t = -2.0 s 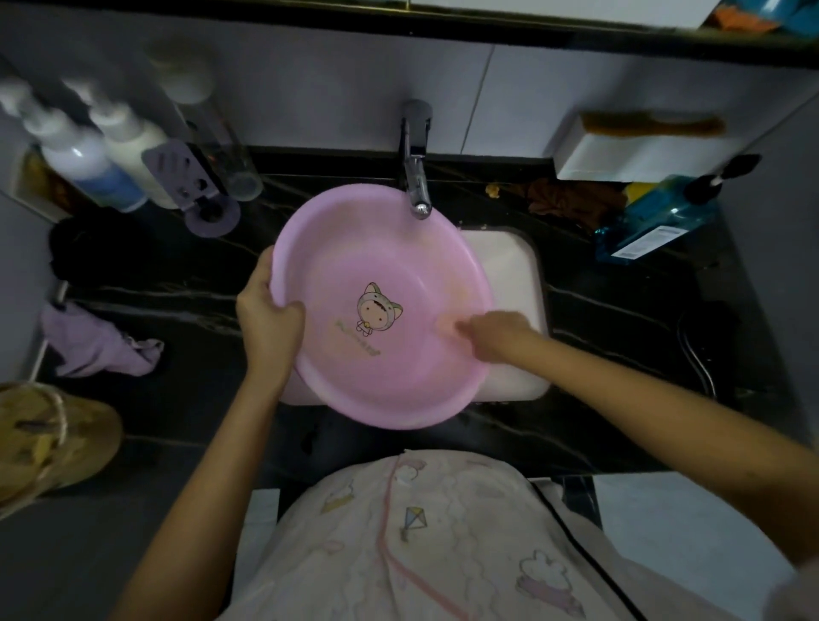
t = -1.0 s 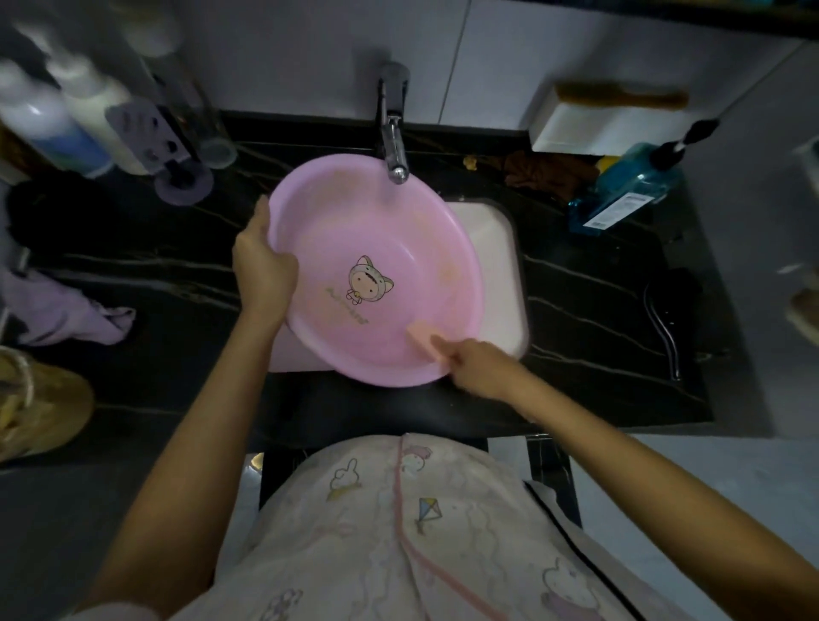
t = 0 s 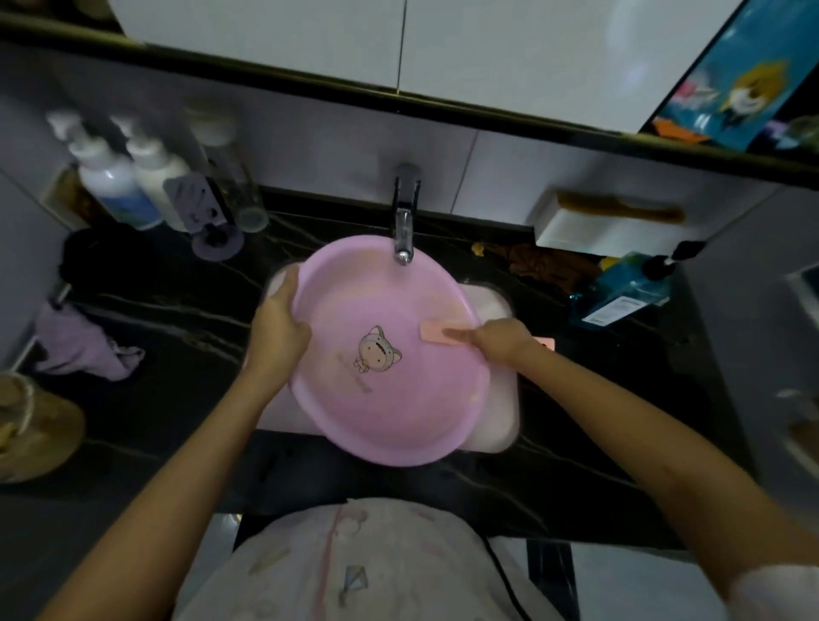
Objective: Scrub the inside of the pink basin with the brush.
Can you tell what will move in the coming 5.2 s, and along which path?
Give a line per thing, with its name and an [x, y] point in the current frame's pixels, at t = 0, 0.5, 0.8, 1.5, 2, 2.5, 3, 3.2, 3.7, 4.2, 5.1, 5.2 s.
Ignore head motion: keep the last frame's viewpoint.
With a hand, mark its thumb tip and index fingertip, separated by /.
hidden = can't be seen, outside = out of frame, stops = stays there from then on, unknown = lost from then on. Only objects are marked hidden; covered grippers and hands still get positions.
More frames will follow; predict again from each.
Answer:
pink plastic basin: [389, 350] [387, 352] [390, 351] [385, 354] [375, 356] stops
peach long-handled scrub brush: [484, 339] [468, 317] [424, 293] [360, 341] [380, 282] [326, 296] [358, 281] [330, 299] [318, 312] [363, 265] [337, 263] [360, 258]
left hand: [296, 319]/[304, 263] [294, 325]/[304, 262] [303, 323]/[313, 257] [294, 332]/[290, 278] [283, 364]/[267, 344] [282, 362]/[265, 342] [287, 356]/[271, 330] [285, 357]/[270, 330] [287, 352]/[272, 324] [286, 355]/[269, 327] stops
right hand: [440, 350]/[462, 336] [462, 309]/[475, 280] [415, 294]/[437, 265] [353, 334]/[365, 305] [376, 289]/[378, 247] [323, 302]/[322, 260] [347, 288]/[355, 243] [328, 304]/[324, 268] [309, 328]/[303, 290] [360, 271]/[361, 226] [334, 274]/[330, 229] [359, 278]/[361, 230]

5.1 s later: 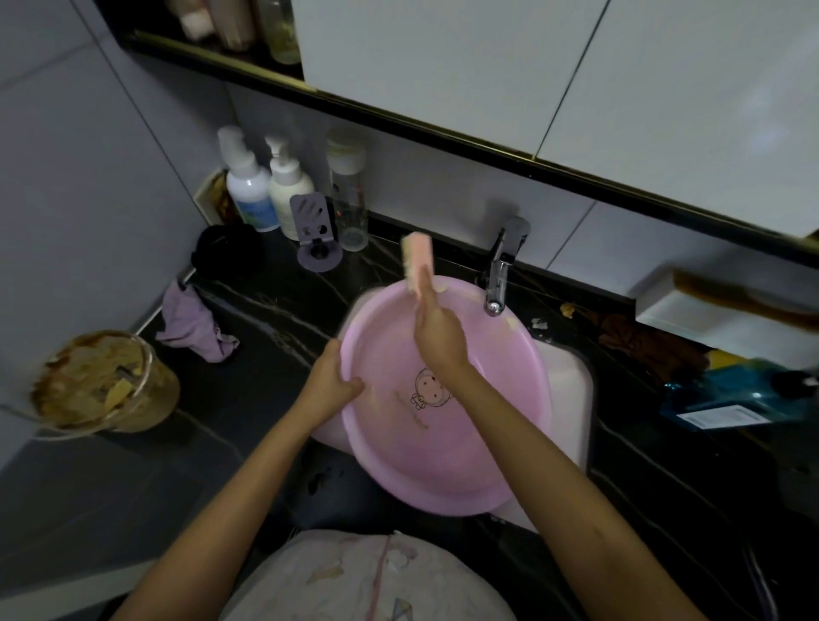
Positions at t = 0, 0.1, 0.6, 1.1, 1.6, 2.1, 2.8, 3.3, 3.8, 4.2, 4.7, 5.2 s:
peach long-handled scrub brush: [427, 297] [450, 296] [396, 330] [390, 434] [420, 460] [467, 515] [524, 505] [412, 453] [455, 454] [473, 424] [471, 440] [528, 360]
left hand: [365, 381]/[354, 348] [365, 381]/[350, 347] [368, 356]/[350, 353] [303, 333]/[362, 358] [361, 365]/[366, 355] [354, 378]/[357, 363] [357, 388]/[358, 359] [357, 386]/[360, 356] [370, 383]/[373, 355] [370, 387]/[369, 360] [373, 388]/[372, 355] [369, 378]/[371, 349]
right hand: [422, 307]/[428, 264] [444, 316]/[457, 270] [386, 329]/[386, 321] [384, 441]/[365, 390] [408, 438]/[407, 406] [459, 514]/[464, 463] [516, 501]/[512, 464] [397, 444]/[393, 426] [444, 455]/[452, 449] [465, 423]/[475, 405] [463, 432]/[478, 414] [505, 357]/[502, 331]

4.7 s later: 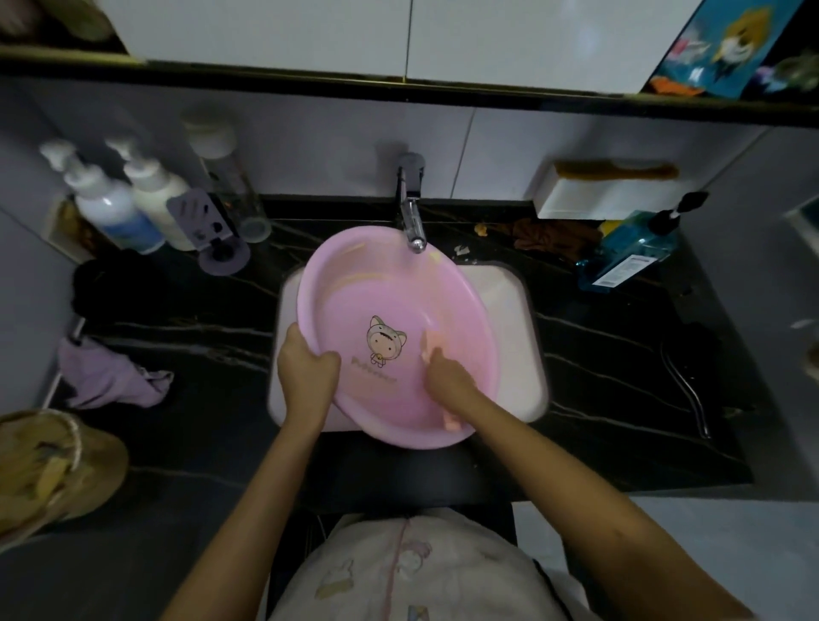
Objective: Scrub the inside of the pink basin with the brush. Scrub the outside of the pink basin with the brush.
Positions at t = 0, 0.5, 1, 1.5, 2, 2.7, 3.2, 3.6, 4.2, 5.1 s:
pink plastic basin: [397, 337] [392, 328] [390, 323] [384, 327] [395, 335] [441, 338] [458, 367] [439, 329] [439, 312] [443, 314]
peach long-handled scrub brush: [440, 374] [464, 283] [470, 370] [482, 320] [445, 415] [583, 340] [544, 290] [561, 300] [544, 299] [553, 313]
left hand: [334, 357]/[321, 329] [326, 350]/[317, 323] [322, 346]/[317, 319] [316, 355]/[306, 324] [324, 354]/[315, 328] [341, 345]/[337, 335] [454, 352]/[452, 338] [410, 273]/[400, 303] [403, 257]/[384, 295] [403, 266]/[384, 294]
right hand: [431, 369]/[438, 349] [443, 287]/[432, 267] [458, 368]/[462, 366] [459, 312]/[466, 314] [453, 405]/[424, 393] [562, 336]/[561, 337] [522, 297]/[522, 290] [547, 278]/[541, 245] [533, 283]/[525, 252] [545, 301]/[538, 270]

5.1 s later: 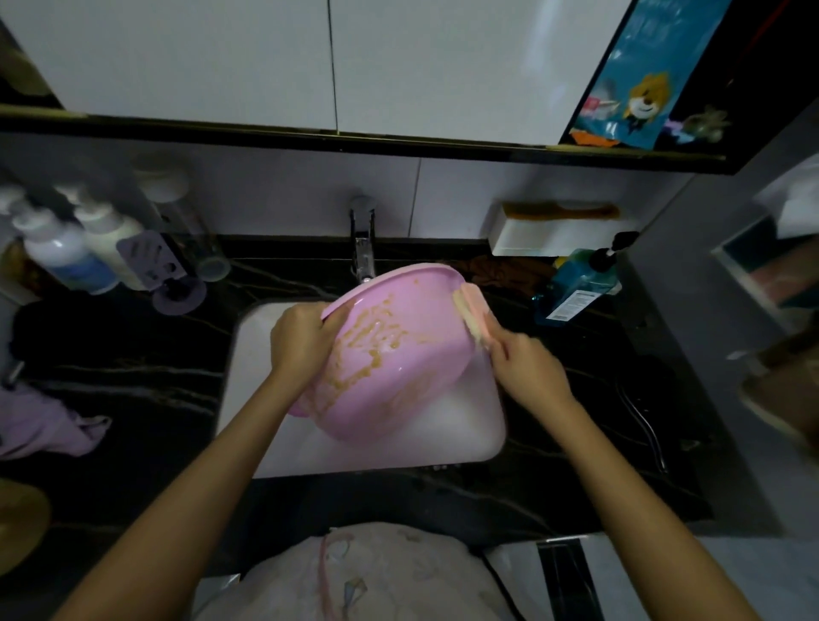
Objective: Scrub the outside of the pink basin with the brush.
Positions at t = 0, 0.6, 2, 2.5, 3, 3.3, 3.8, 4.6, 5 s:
pink plastic basin: [388, 351] [383, 344] [384, 345] [381, 341] stops
peach long-handled scrub brush: [498, 348] [426, 355] [460, 349] [419, 363] [479, 367] [484, 357] [457, 365] [478, 386] [447, 358]
left hand: [346, 304]/[328, 332] [346, 288]/[344, 321] [361, 288]/[348, 324] [354, 282]/[337, 319] [350, 279]/[331, 316] [359, 282]/[339, 318] [346, 280]/[326, 316] [353, 283]/[331, 321] [353, 286]/[335, 325]
right hand: [489, 337]/[483, 306] [423, 356]/[417, 308] [452, 336]/[456, 300] [410, 372]/[413, 329] [473, 338]/[477, 324] [475, 338]/[478, 326] [453, 346]/[468, 314] [465, 367]/[465, 366] [444, 355]/[446, 307]

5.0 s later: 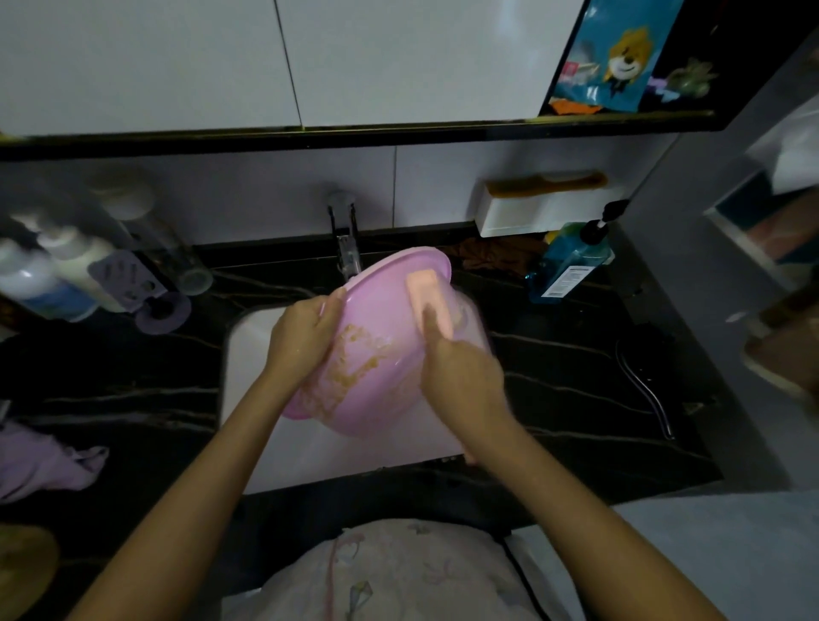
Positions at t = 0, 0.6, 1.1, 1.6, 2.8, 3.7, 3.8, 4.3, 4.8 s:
pink plastic basin: [376, 339] [368, 337] [376, 338] [354, 343] [355, 342] [351, 341] [355, 342] [355, 343] [360, 348]
peach long-handled scrub brush: [444, 352] [464, 335] [413, 354] [454, 322] [405, 408] [370, 393] [393, 400] [368, 395] [368, 408]
left hand: [340, 289]/[325, 331] [325, 282]/[307, 325] [338, 277]/[316, 319] [279, 313]/[277, 340] [280, 293]/[279, 328] [276, 289]/[270, 332] [282, 288]/[276, 332] [279, 290]/[276, 335] [273, 294]/[271, 340]
right hand: [441, 350]/[438, 300] [453, 311]/[455, 292] [402, 359]/[410, 310] [442, 308]/[439, 274] [377, 393]/[406, 391] [349, 401]/[365, 400] [370, 398]/[375, 407] [357, 401]/[390, 372] [354, 410]/[386, 374]

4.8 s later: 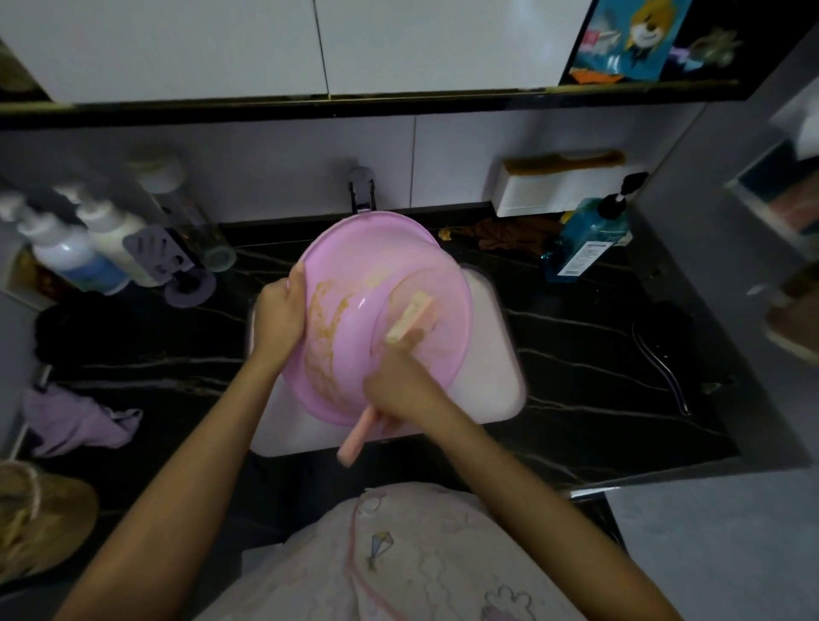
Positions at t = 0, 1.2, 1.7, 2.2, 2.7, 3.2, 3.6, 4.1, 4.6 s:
peach long-handled scrub brush: [388, 371] [395, 383] [416, 366] [345, 424] [402, 390] [365, 380] [414, 354] [364, 402] [435, 358]
right hand: [375, 371]/[405, 341] [377, 387]/[411, 345] [395, 373]/[422, 343] [345, 430]/[360, 446] [373, 392]/[382, 389] [357, 377]/[357, 397] [387, 355]/[386, 359] [365, 401]/[364, 415] [422, 352]/[415, 359]

